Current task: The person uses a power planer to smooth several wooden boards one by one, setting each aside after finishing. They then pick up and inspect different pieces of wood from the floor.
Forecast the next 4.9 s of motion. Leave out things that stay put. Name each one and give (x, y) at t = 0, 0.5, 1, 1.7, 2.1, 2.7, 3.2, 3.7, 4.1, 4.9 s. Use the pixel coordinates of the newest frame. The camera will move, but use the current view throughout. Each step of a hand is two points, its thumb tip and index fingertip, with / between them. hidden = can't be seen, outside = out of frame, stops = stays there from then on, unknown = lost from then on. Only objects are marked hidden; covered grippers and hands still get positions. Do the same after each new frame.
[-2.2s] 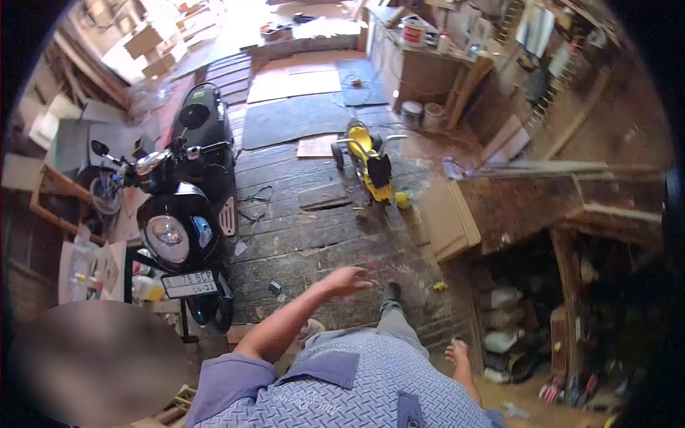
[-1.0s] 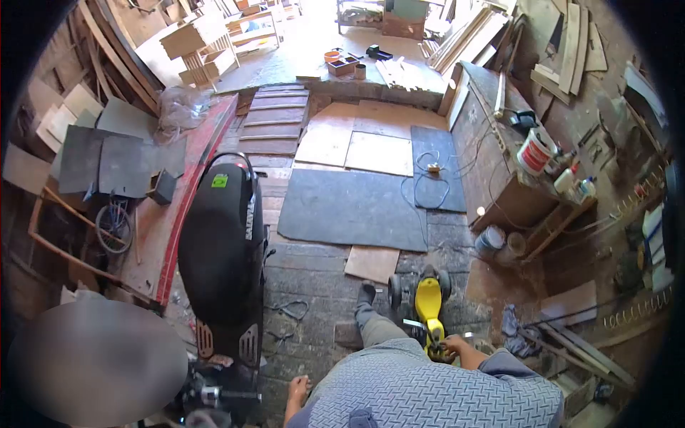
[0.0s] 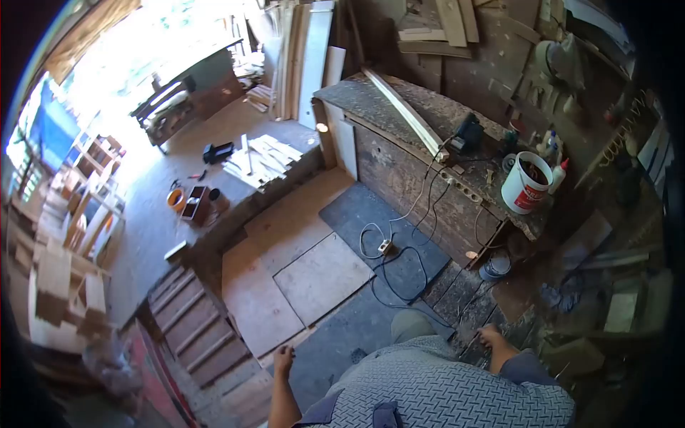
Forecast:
bundle of long pale wooden strips: (405, 112) (405, 112) (405, 108) (394, 96) (395, 104) (390, 100) (394, 107) (393, 110) (394, 116) (398, 126)
left hand: (290, 346)/(291, 348) (324, 240)/(322, 244) (373, 149)/(369, 152) (408, 112)/(417, 110) (412, 115)/(418, 114) (388, 77)/(377, 75) (386, 82)/(377, 75) (385, 81)/(376, 76) (391, 79)/(377, 75) (400, 82)/(387, 82)
right hand: (477, 329)/(479, 335) (450, 184)/(455, 186) (433, 154)/(444, 148) (437, 143)/(450, 136) (442, 163)/(453, 159) (443, 157)/(455, 158) (444, 157)/(456, 159) (442, 160)/(454, 163) (438, 160)/(451, 163) (439, 150)/(445, 154)

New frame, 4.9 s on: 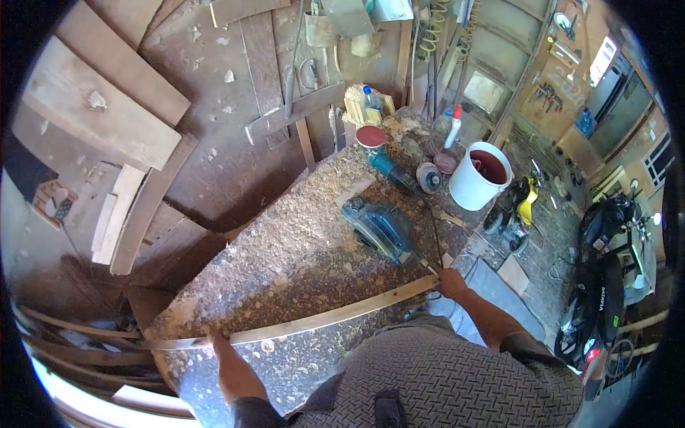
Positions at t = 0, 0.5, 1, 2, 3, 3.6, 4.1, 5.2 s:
blue electric power planer: (379, 230) (379, 230) (401, 229) (475, 262) (428, 291) (344, 320) (302, 335) (189, 346)
bundle of long pale wooden strips: (289, 327) (301, 322) (301, 322) (315, 320) (308, 343) (320, 383) (320, 383) (217, 362)
left hand: (206, 310)/(195, 328) (243, 361)/(229, 368) (383, 314)/(369, 295) (342, 316)/(312, 313) (336, 321)/(302, 326) (322, 361)/(322, 356) (404, 315)/(403, 310) (289, 326)/(280, 319)
right hand: (433, 286)/(438, 278) (402, 232)/(407, 211) (393, 217)/(405, 222) (500, 265)/(493, 253) (444, 299)/(447, 289) (339, 337)/(350, 324) (280, 354)/(303, 340) (163, 354)/(175, 345)

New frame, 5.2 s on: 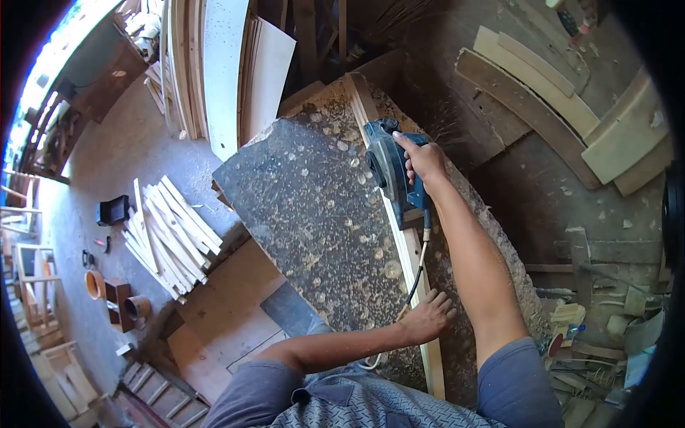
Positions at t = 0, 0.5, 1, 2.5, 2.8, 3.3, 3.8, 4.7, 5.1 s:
blue electric power planer: (394, 168) (373, 107) (362, 74) outside outside (449, 413) (449, 383) (429, 272) (418, 232)
bundle of long pale wooden strips: (406, 241) (395, 200) (388, 177) (426, 320) (424, 316) (418, 286) (413, 270) stops
left hand: (446, 326)/(450, 311) (448, 320)/(452, 289) (445, 317)/(451, 294) (458, 367)/(464, 350) (454, 377)/(462, 362) (452, 366)/(452, 352) (445, 363)/(443, 349) (430, 377)/(432, 360) (415, 364)/(408, 366)
right hand: (394, 136)/(408, 158) (366, 70)/(378, 88) (349, 37)/(361, 52) outside outside outside/(449, 421) (452, 394)/(452, 387) (429, 246)/(435, 269) (417, 196)/(426, 228)

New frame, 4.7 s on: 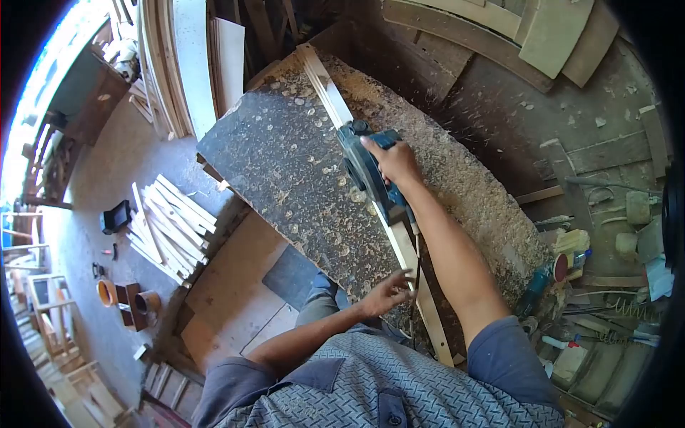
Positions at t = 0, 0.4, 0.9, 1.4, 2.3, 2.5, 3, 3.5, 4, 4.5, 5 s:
blue electric power planer: (372, 168) (356, 136) (337, 97) (314, 62) (333, 68) (451, 198) (503, 426) outside outside outside (475, 427)
bundle of long pale wooden strips: (380, 203) (380, 203) (380, 203) (360, 154) (369, 162) (369, 162) (374, 206) (378, 218) (382, 223) (386, 228) (385, 228)
left hand: (411, 293)/(412, 277) (387, 273)/(382, 280) (395, 244)/(399, 228) (399, 251)/(410, 216) (266, 187)/(267, 178) (308, 197)/(310, 188) (400, 213)/(375, 193) (405, 211)/(377, 193) stops
right hand: (363, 141)/(380, 167) (345, 105)/(364, 133) (325, 69)/(343, 91) (300, 37)/(316, 49) (342, 54)/(351, 65) (469, 190)/(476, 204) outside outside outside outside outside

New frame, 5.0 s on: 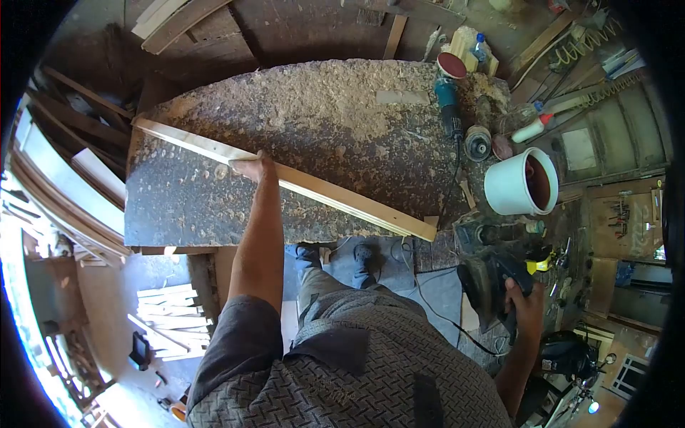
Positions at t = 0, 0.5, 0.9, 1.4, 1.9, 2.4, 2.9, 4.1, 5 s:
blue electric power planer: (492, 276) (482, 265) (474, 263) (473, 263) (471, 259) (441, 190) (395, 150) (401, 159) (401, 159)
right hand: (509, 280)/(511, 283) (495, 272)/(498, 275) (486, 265)/(490, 267) (482, 265)/(487, 266) (482, 262)/(486, 264) (454, 188)/(460, 191) (415, 139)/(428, 134) (362, 235)/(359, 238) (361, 234)/(356, 240)

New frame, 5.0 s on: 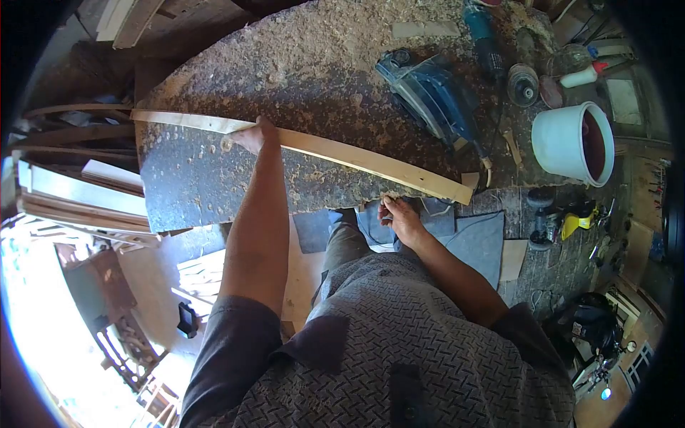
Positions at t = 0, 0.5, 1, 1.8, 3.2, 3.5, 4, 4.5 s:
left hand: (261, 117)/(226, 135) (262, 118)/(227, 136) (261, 118)/(226, 135) (258, 110)/(230, 120) (262, 106)/(236, 115) (264, 108)/(237, 118) (268, 106)/(242, 116) (275, 105)/(250, 113)

